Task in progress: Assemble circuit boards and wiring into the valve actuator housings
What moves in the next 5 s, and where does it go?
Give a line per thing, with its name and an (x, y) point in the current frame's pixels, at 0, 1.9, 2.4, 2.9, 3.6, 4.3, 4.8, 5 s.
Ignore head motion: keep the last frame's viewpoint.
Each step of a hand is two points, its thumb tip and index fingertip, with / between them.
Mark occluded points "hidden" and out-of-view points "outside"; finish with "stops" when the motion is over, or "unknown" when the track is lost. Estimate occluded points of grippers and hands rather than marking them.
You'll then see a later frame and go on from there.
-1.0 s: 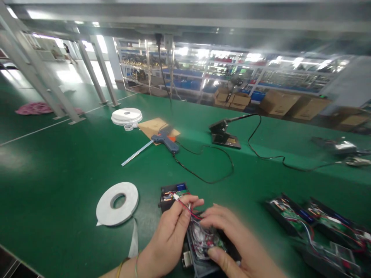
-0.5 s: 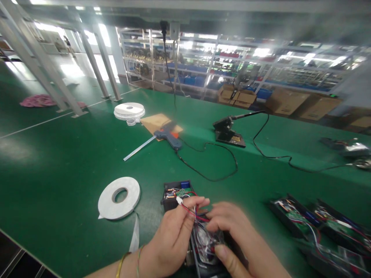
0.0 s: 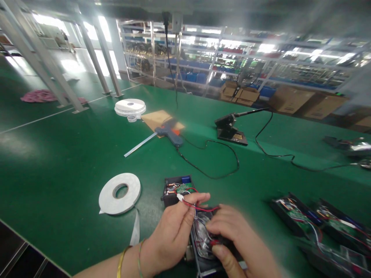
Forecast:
dark valve actuator housing with clear module and wires: (208, 243) (219, 239) (218, 245) (232, 258) (252, 258) (252, 259) (253, 254) (253, 256)
black cover with green circuit board: (179, 189) (179, 189) (179, 189) (179, 189) (201, 190) (229, 203) (236, 205) (233, 205)
left hand: (194, 208)/(207, 197) (219, 239)/(219, 206) unknown
right hand: (214, 246)/(208, 233) (218, 268)/(216, 238) (212, 271)/(214, 222) outside/(234, 232) (253, 256)/(256, 246) (262, 255)/(256, 237) (265, 257)/(255, 228) (262, 258)/(254, 227)

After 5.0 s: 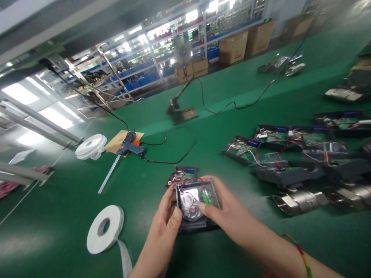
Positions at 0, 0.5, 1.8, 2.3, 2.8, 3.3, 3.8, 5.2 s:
dark valve actuator housing with clear module and wires: (196, 205) (197, 211) (197, 214) (196, 214) (196, 205) (194, 204) (193, 205) (199, 199)
black cover with green circuit board: (183, 177) (178, 184) stops
left hand: (177, 205)/(175, 185) (194, 213)/(193, 201) (196, 222)/(193, 202) (194, 218)/(192, 199) (187, 202)/(190, 196) unknown
right hand: (199, 203)/(198, 183) (203, 205)/(202, 187) (194, 196)/(198, 193) (194, 195)/(199, 193) (198, 192)/(202, 186) (198, 210)/(189, 193) (201, 207)/(186, 193) (208, 192)/(211, 173)

